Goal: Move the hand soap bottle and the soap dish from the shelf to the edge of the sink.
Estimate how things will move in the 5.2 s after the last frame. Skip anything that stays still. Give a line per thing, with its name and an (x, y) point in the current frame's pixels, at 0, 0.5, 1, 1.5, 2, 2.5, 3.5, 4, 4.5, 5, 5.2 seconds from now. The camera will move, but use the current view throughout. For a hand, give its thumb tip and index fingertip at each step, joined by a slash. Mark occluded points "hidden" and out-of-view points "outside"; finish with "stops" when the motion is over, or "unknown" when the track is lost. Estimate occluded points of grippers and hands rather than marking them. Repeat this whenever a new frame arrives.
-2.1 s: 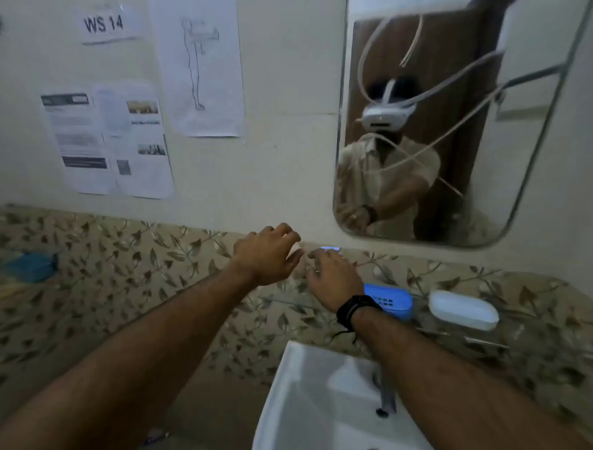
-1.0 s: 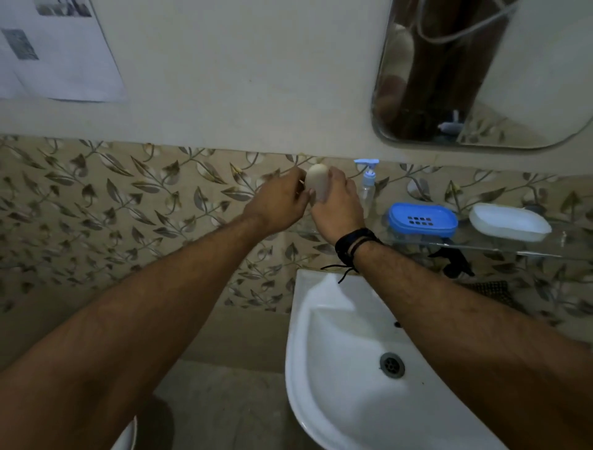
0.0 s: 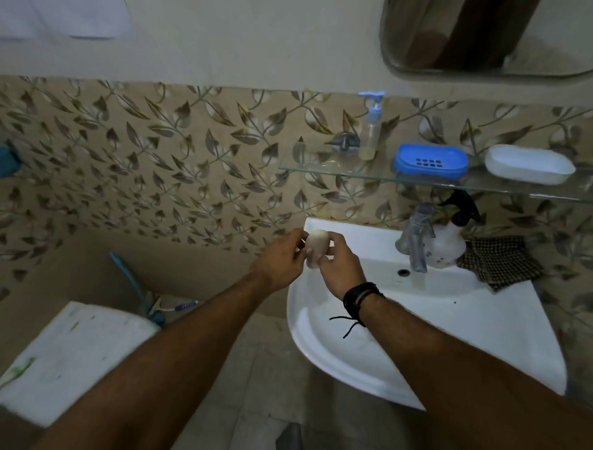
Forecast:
small beige bottle: (317, 247) (321, 221) (322, 222) stops
clear hand soap bottle with blue pump: (371, 130) (371, 130) (371, 130) (371, 130) (371, 130) (371, 130) (365, 126) (364, 150) (358, 220) (344, 226) (344, 225)
left hand: (309, 245)/(307, 239) (314, 221)/(313, 215) (314, 223)/(312, 215) (305, 226)/(305, 209) (298, 231)/(294, 226) (326, 221)/(318, 220) (360, 136)/(353, 135) (360, 160)/(348, 156) (355, 227)/(347, 226) (340, 231)/(339, 229) (338, 230)/(340, 230)
right hand: (317, 252)/(323, 235) (323, 225)/(325, 214) (322, 228)/(327, 218) (318, 233)/(328, 222) (334, 242)/(341, 233) (350, 222)/(354, 214) (363, 134)/(374, 129) (363, 159)/(375, 155) (355, 232)/(363, 221) (345, 234)/(351, 227) (343, 233)/(349, 226)

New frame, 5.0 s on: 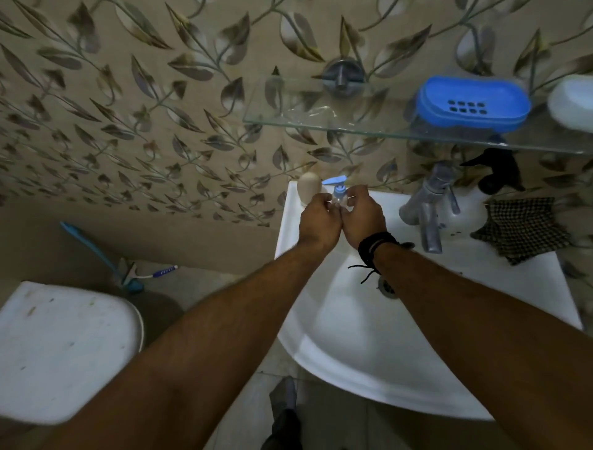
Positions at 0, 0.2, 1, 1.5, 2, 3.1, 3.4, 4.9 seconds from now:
blue soap dish: (473, 104) (473, 104) (473, 104) (473, 104) (472, 103) (457, 127) (430, 176) (372, 202)
left hand: (334, 202)/(332, 199) (331, 200)/(333, 198) (333, 214)/(320, 205) (384, 239)/(370, 224) (484, 144)/(464, 110) (443, 170)/(433, 158) (414, 232)/(404, 220) (362, 228)/(363, 222)
right hand: (340, 206)/(347, 195) (336, 204)/(344, 193) (342, 218)/(356, 196) (392, 245)/(402, 217) (494, 148)/(512, 114) (480, 178)/(468, 155) (457, 230)/(441, 210) (379, 215)/(376, 213)

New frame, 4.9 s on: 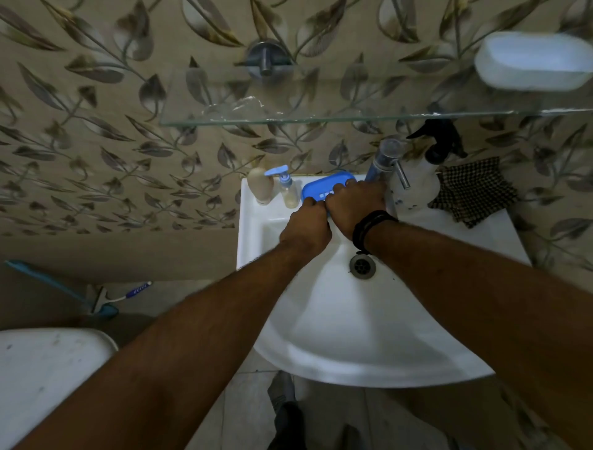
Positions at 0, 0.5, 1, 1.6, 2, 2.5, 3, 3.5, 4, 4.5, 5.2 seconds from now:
blue soap dish: (329, 187) (326, 188) (337, 194) (343, 205) stops
white soap dish: (536, 62) (536, 62) (536, 62) (512, 58) (518, 61) (518, 66) (492, 162) (359, 217) (324, 188) (327, 182) (329, 183)
left hand: (321, 216)/(323, 209) (324, 219)/(325, 208) (371, 224)/(359, 215) (547, 90)/(526, 66) (522, 81)/(526, 56) (515, 95)/(509, 79) (532, 213)/(499, 203) (355, 260)/(347, 253) (321, 215)/(320, 214) (325, 204)/(323, 206) (328, 204)/(326, 205)
right hand: (336, 201)/(334, 198) (337, 212)/(336, 202) (394, 232)/(384, 212) outside/(591, 53) (583, 90)/(586, 56) (579, 101)/(556, 86) (544, 203)/(555, 213) (399, 242)/(388, 242) (350, 208)/(352, 205) (367, 207)/(368, 211) (365, 207)/(366, 206)

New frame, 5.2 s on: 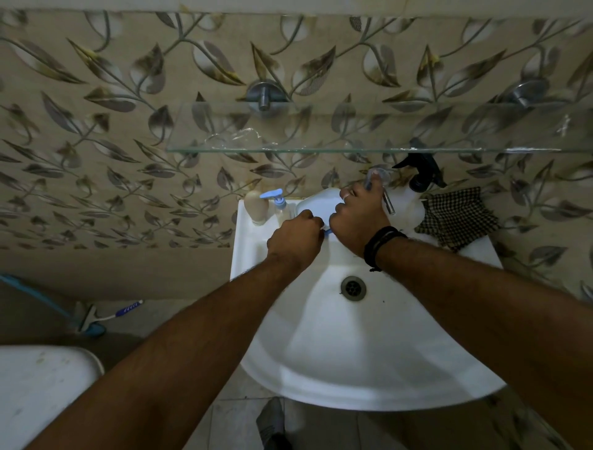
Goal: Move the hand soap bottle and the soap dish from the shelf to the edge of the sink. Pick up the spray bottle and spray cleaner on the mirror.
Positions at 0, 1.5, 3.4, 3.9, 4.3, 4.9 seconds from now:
white soap dish: (321, 206) (329, 215) stops
white spray bottle with black trigger: (408, 198) (408, 203) (391, 253) (386, 118) outside outside
left hand: (319, 226)/(318, 227) (435, 236)/(413, 218) (483, 214)/(435, 208) outside unknown
right hand: (354, 229)/(355, 228) (442, 241)/(445, 217) (400, 234)/(406, 197) outside unknown

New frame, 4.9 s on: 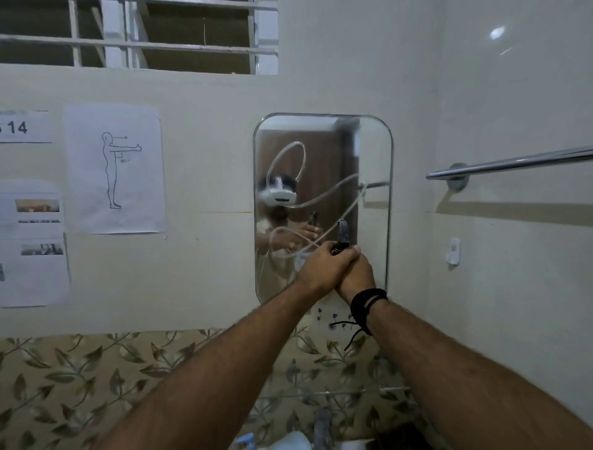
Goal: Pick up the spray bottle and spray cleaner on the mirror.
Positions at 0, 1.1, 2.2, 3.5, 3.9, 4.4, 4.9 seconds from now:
white spray bottle with black trigger: (337, 297) outside outside (352, 433) (353, 435) (352, 441) (352, 441)
left hand: (360, 246)/(351, 246) (242, 403)/(241, 420) (410, 431)/(386, 430) (356, 426)/(353, 418) (357, 448)/(344, 426) outside outside
right hand: (340, 254)/(332, 258) (224, 429)/(229, 421) (388, 435)/(379, 444) (348, 444)/(349, 439) (356, 449)/(364, 435) outside outside/(393, 448)

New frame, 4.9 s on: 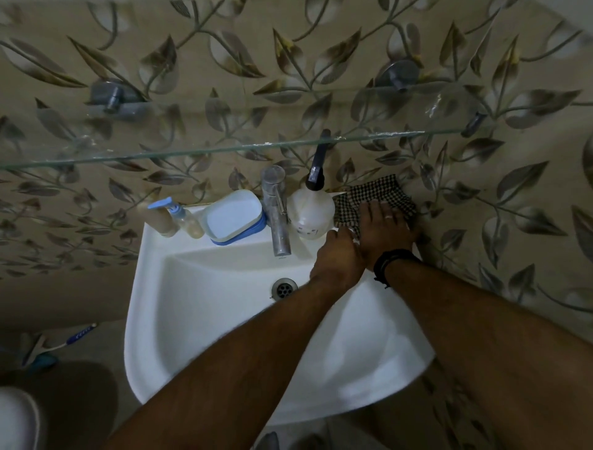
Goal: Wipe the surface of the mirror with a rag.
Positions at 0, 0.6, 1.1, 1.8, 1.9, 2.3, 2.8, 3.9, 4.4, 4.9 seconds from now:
checkered rag: (375, 204) (373, 206) (369, 231) (320, 313) (317, 322) (297, 317) (287, 270) outside hidden hidden
left hand: (357, 245)/(350, 233) (352, 247)/(344, 234) (349, 274)/(336, 256) (287, 309)/(294, 303) (279, 310)/(285, 303) (261, 299)/(261, 290) (258, 249)/(236, 239) unknown
right hand: (353, 233)/(366, 202) (350, 231)/(359, 211) (371, 248)/(367, 243) (305, 310)/(305, 300) (302, 315)/(296, 297) (272, 326)/(271, 296) (254, 253)/(265, 250) unknown

